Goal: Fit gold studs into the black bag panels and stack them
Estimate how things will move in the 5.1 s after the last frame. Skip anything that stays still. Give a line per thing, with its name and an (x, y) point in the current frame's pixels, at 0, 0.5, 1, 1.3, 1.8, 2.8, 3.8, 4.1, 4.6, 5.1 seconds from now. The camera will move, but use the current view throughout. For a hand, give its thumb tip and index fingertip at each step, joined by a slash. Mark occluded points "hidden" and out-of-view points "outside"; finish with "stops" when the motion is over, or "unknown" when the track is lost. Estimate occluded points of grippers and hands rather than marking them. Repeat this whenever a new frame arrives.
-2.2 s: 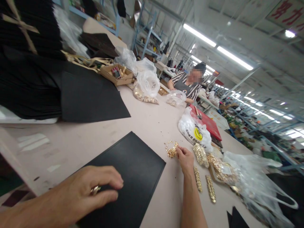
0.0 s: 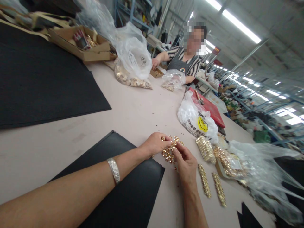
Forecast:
handful of gold studs: (163, 139) (164, 141) (165, 144) (163, 139) (164, 141) (163, 140) (162, 137) (162, 138) (167, 142) (116, 178)
small gold stud: (173, 147) (173, 146) (174, 146) (175, 148) (172, 146) (171, 146) (172, 146) (174, 145) (178, 148) (143, 184)
left hand: (172, 143)/(173, 145) (171, 146)/(173, 148) (172, 151)/(177, 149) (172, 143)/(174, 146) (174, 146)/(171, 150) (171, 146)/(172, 148) (175, 142)/(175, 144) (176, 143)/(175, 145) (178, 150)/(181, 149) (148, 186)/(148, 182)
right hand: (174, 149)/(175, 142) (175, 148)/(175, 146) (176, 147)/(175, 145) (177, 147)/(177, 146) (173, 149)/(172, 143) (172, 150)/(170, 145) (174, 149)/(174, 146) (176, 149)/(176, 143) (179, 152)/(178, 146) (147, 188)/(144, 176)

